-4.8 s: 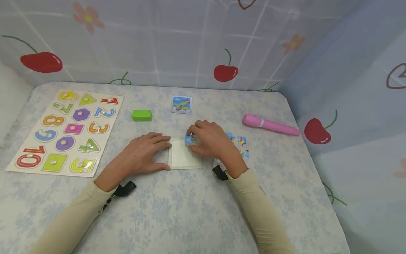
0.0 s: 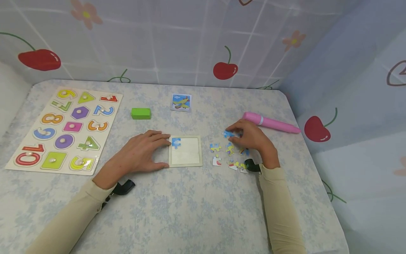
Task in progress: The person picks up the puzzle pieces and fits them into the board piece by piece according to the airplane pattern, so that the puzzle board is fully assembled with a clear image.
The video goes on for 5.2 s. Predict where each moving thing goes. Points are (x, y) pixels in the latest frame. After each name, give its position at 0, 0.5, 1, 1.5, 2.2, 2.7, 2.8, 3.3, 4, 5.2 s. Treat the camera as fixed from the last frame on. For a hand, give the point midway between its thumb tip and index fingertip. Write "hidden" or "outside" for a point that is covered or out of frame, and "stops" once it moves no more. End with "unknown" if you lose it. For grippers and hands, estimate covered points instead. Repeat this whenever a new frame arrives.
blue sky edge puzzle piece: (229, 134) (227, 134) (222, 134) (216, 135) (202, 134) (193, 139) (191, 140) (186, 141) stops
right hand: (230, 136) (229, 136) (224, 136) (217, 138) (204, 136) (195, 140) (194, 141) (189, 142) (187, 142) (202, 136)

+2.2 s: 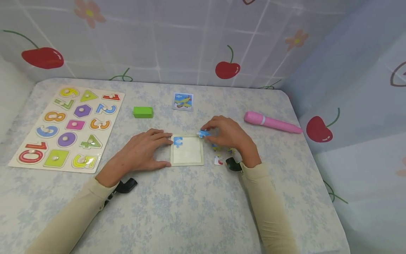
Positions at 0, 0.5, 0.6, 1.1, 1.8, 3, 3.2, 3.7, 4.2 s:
blue sky edge puzzle piece: (204, 133) (195, 138) (192, 139) (188, 140) stops
right hand: (206, 135) (197, 139) (195, 140) (190, 141) (189, 142) (204, 135) (210, 135) (224, 134) (235, 134)

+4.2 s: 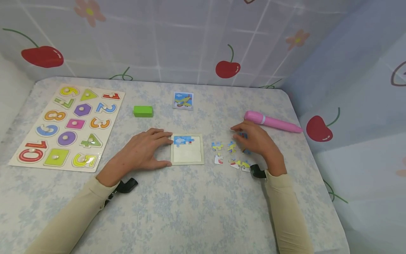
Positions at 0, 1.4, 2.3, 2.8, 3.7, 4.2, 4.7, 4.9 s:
airplane tail corner puzzle piece: (244, 136) (244, 137) (235, 135) (226, 131) (208, 135) (202, 139) (197, 140) (197, 140)
right hand: (235, 134) (245, 139) (236, 137) (226, 134) (209, 138) (203, 141) (198, 142) (197, 142)

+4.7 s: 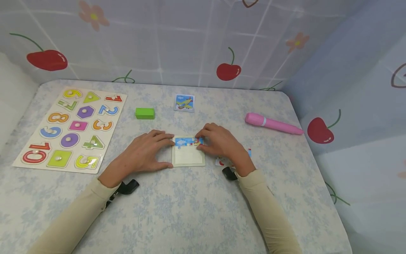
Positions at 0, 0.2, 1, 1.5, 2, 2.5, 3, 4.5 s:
blue and yellow edge puzzle piece: (218, 148) (218, 148) (218, 148) (218, 148) (218, 148) (218, 147) (218, 147) (184, 149)
right hand: (199, 144) (198, 144) (198, 145) (200, 143) (213, 141) (219, 147) (220, 148) (188, 149)

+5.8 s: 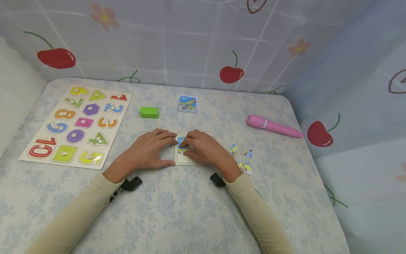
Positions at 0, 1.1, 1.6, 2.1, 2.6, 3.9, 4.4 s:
yellow airplane body puzzle piece: (235, 150) hidden hidden hidden (234, 150) (229, 147) (218, 143)
right hand: (185, 151) (208, 142) (219, 143) (229, 147) (233, 152) (228, 150) (218, 146)

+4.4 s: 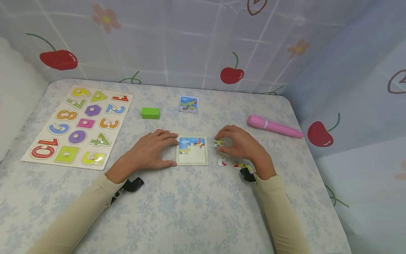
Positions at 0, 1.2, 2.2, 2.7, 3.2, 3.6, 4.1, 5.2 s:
yellow airplane body puzzle piece: (219, 143) (196, 148) (193, 149) stops
right hand: (219, 146) (196, 152) (192, 153) (194, 151) (209, 147) (217, 147) (228, 148) (248, 153)

